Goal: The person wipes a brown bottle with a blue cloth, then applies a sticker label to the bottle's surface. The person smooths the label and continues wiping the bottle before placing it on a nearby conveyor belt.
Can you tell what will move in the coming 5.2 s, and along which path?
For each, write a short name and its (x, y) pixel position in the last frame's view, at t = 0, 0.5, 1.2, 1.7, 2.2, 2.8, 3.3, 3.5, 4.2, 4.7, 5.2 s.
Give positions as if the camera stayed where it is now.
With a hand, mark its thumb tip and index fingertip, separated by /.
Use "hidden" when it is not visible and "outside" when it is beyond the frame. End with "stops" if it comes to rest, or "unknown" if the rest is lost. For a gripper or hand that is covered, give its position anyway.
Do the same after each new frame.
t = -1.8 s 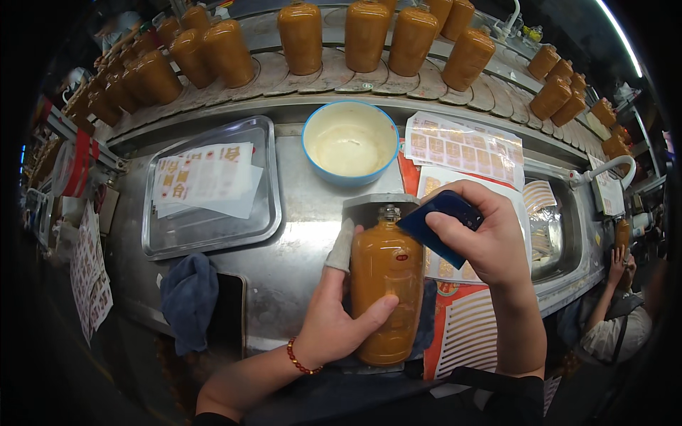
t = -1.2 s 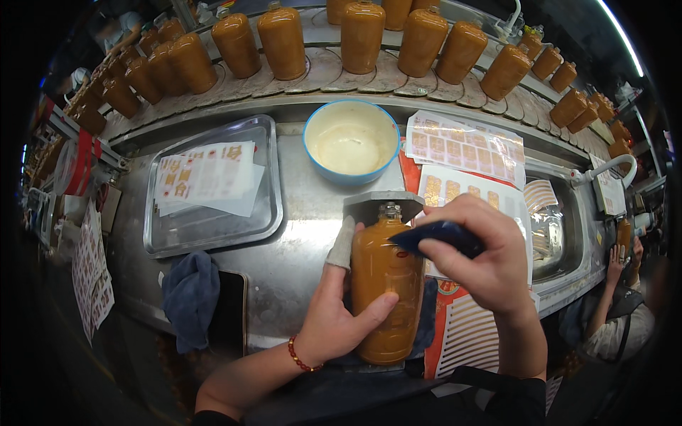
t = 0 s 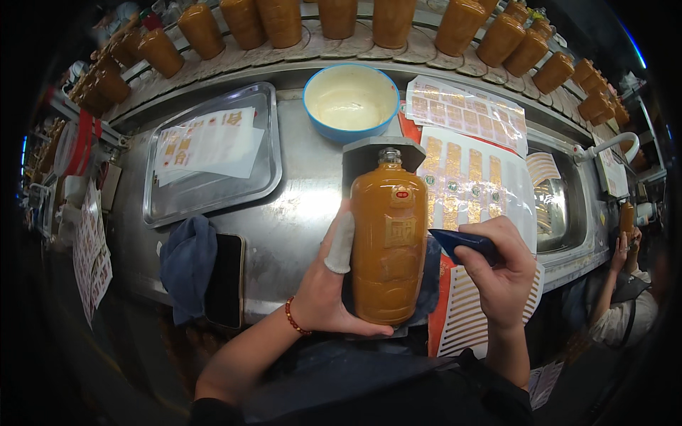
brown ceramic bottle: (388, 243) (354, 256) (337, 236) (352, 224) (362, 215) (384, 202) (384, 207) (378, 208) (360, 225) (399, 226) (396, 241)
dark blue plastic squeegee: (464, 245) (375, 298) (362, 183) (393, 166) (416, 128) (437, 129) (434, 136) (416, 151) (362, 254) (479, 206) (480, 240)
left hand: (386, 329)/(351, 210) (360, 332)/(319, 227) (340, 326)/(304, 212) (352, 318)/(317, 201) (358, 314)/(324, 193) (383, 307)/(347, 173) (383, 308)/(348, 178) (377, 311)/(340, 180) (357, 317)/(321, 199) (394, 320)/(361, 198) (391, 328)/(361, 213)
right hand: (450, 260)/(453, 238) (385, 331)/(360, 311) (352, 208)/(352, 187) (386, 179)/(383, 157) (404, 136)/(406, 120) (423, 129)/(425, 120) (421, 151)/(415, 130) (407, 160)/(402, 139) (369, 281)/(344, 264) (462, 210)/(466, 201) (463, 245)/(467, 232)

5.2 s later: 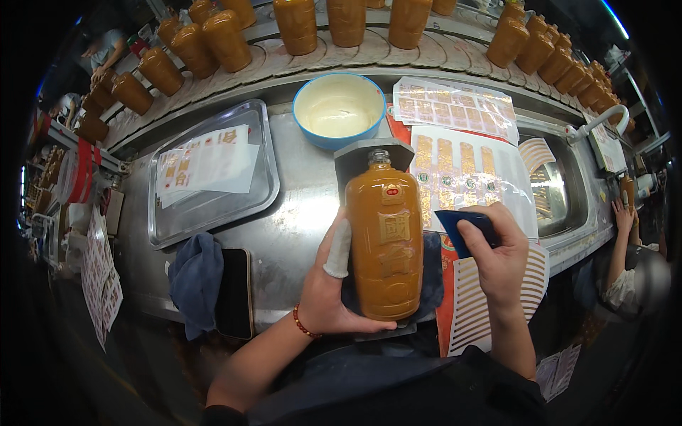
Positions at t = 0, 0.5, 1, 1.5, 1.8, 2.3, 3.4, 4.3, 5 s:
brown ceramic bottle: (385, 240) (371, 245) (375, 241) (374, 240) (380, 232) (387, 228) (387, 237) stops
dark blue plastic squeegee: (466, 229) (356, 198) (309, 304) (375, 184) (434, 152) (380, 281) (548, 241) (530, 183) (548, 195)
gold patterned label strip with green emblem: (490, 186) (490, 186) (490, 186) (490, 186) (490, 186) (490, 186) (490, 186) (500, 189) (510, 191)
left hand: (392, 323)/(348, 217) (352, 331)/(303, 233) (347, 324)/(299, 224) (356, 316)/(312, 211) (393, 308)/(348, 193) (390, 312)/(350, 204) (404, 322)/(386, 260) (376, 337)/(347, 279) (384, 346)/(358, 287)
right hand: (450, 236)/(451, 223) (352, 232)/(343, 215) (338, 278)/(313, 262) (369, 218)/(352, 202) (425, 195)/(417, 172) (399, 287)/(387, 275) (543, 211)/(541, 214) (507, 167)/(526, 161) (549, 168)/(549, 168)

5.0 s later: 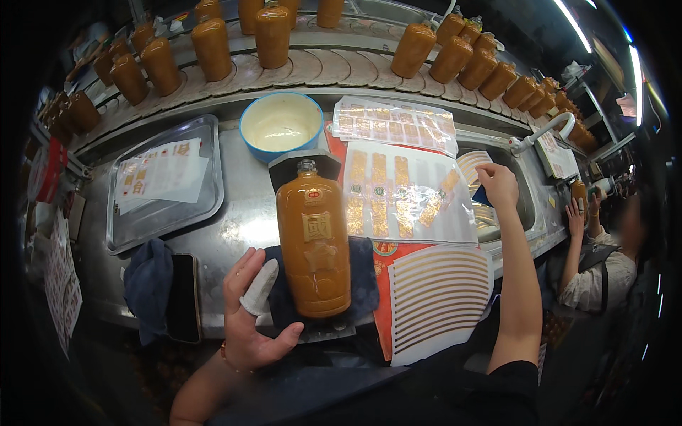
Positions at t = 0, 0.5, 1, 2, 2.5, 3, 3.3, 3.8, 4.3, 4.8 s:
dark blue plastic squeegee: (481, 196) (483, 193) (477, 214) (474, 196) (348, 402) (370, 333) (380, 322) (384, 319) (384, 316) (373, 315)
gold patterned label strip with green emblem: (441, 195) (447, 195) (451, 193) (449, 188) (319, 379) (315, 302) (322, 291) stops
left hand: (300, 325)/(272, 265) (301, 334)/(270, 279) (316, 337)/(309, 295) (285, 355)/(273, 310) (297, 394)/(292, 313) (268, 308)/(268, 279) (279, 295)/(278, 264) (285, 293)/(281, 258) (290, 290)/(283, 257) (300, 294)/(270, 238)
right hand: (480, 170)/(481, 170) (466, 175)/(467, 179) (473, 185)/(475, 183) (469, 172)/(473, 173) (352, 375)/(351, 371) (357, 300)/(361, 294) (367, 289)/(370, 283) (370, 286)/(372, 281) (369, 280)/(371, 275) (345, 287)/(356, 239)

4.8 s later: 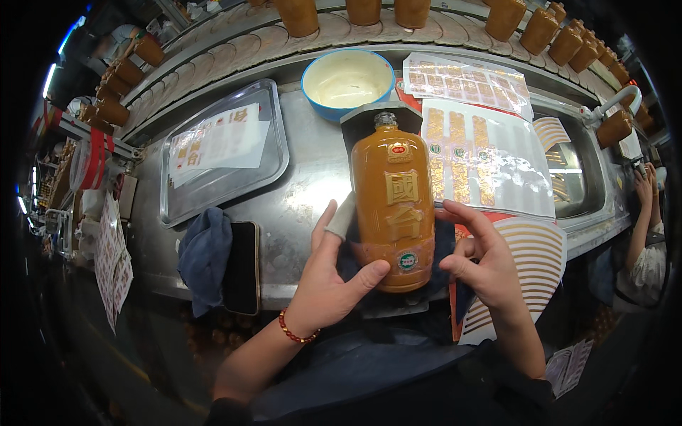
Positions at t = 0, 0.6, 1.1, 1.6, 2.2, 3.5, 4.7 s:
dark blue plastic squeegee: (464, 295) (449, 296) (446, 298) (440, 301) (440, 304) (444, 300) (439, 306)
left hand: (385, 268)/(349, 201) (388, 261)/(359, 198) (377, 244)/(358, 194) (371, 248)/(354, 203) (376, 248)/(357, 203) (385, 270)/(356, 201) (397, 278)/(357, 205)
right hand: (437, 260)/(449, 204) (413, 276)/(432, 196) (410, 275)/(426, 198) (406, 278)/(426, 201) (405, 280)/(427, 202) (412, 277)/(427, 203) (408, 272)/(426, 206)

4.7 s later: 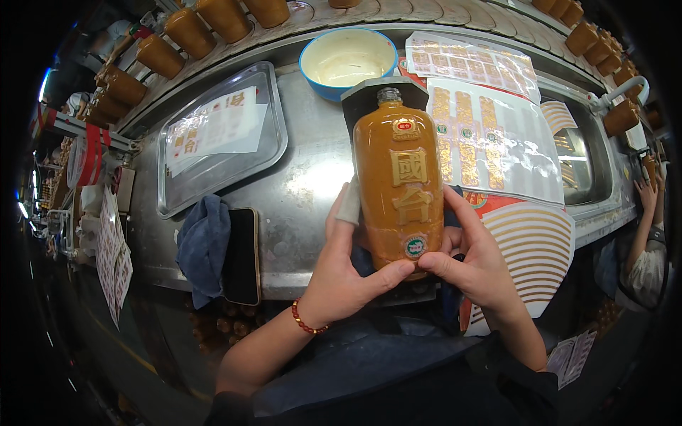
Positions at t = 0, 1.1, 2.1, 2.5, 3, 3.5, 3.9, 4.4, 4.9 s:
brown ceramic bottle: (399, 190) (419, 184) (405, 188) (437, 180) (450, 174) (448, 172) (442, 174) (453, 176) (440, 175)
dark blue plastic squeegee: (451, 299) (488, 288) (473, 286) (500, 251) (508, 246) (503, 248) stops
gold patterned label strip with green emblem: (415, 247) (430, 242) (419, 248) (447, 237) (453, 230) (453, 232) (459, 229) (458, 231) (446, 234)
left hand: (405, 268)/(359, 188) (420, 256)/(380, 185) (402, 269)/(359, 186) (451, 267)/(430, 181) (464, 263)/(428, 173) (465, 276)/(476, 247) (472, 279)/(477, 247) (467, 253)/(446, 173) (450, 264)/(445, 185)
right hand: (417, 262)/(436, 188) (461, 252)/(456, 191) (457, 236)/(450, 194) (508, 229)/(494, 210) (506, 245)/(509, 216) (502, 244)/(501, 217) (499, 241)/(501, 218) (505, 244)/(505, 221) (498, 243)/(504, 216)

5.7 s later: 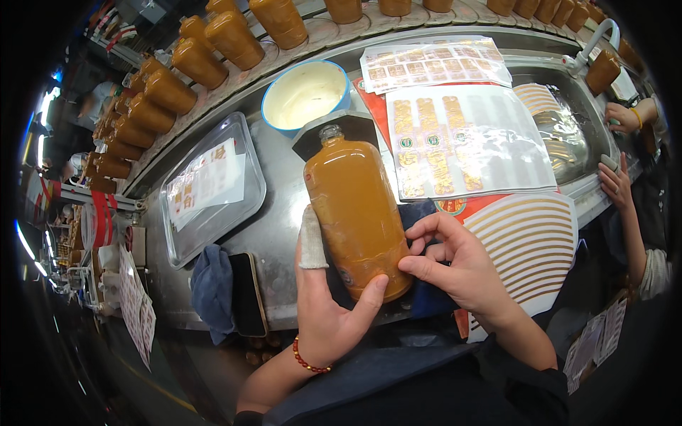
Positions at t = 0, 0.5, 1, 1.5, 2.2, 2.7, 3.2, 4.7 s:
brown ceramic bottle: (357, 217) (359, 214) (362, 216) (370, 213) (372, 214) (368, 218) (354, 216) (297, 249)
dark blue plastic squeegee: (432, 293) (431, 284) (435, 289) (442, 286) (449, 285) (448, 228) (443, 230) (363, 306)
gold patterned label strip with green emblem: (368, 267) (367, 263) (372, 268) (385, 265) (386, 266) (377, 272) (367, 270) (309, 293)
left hand: (379, 280)/(318, 216) (380, 268)/(324, 213) (383, 282)/(321, 218) (399, 278)/(335, 216) unknown
right hand: (401, 263)/(409, 240) (399, 249)/(409, 236) (405, 255)/(411, 243) (409, 253)/(418, 239) (413, 251)/(417, 241) (447, 222)/(444, 195) (433, 228)/(436, 215) (355, 305)/(362, 276)

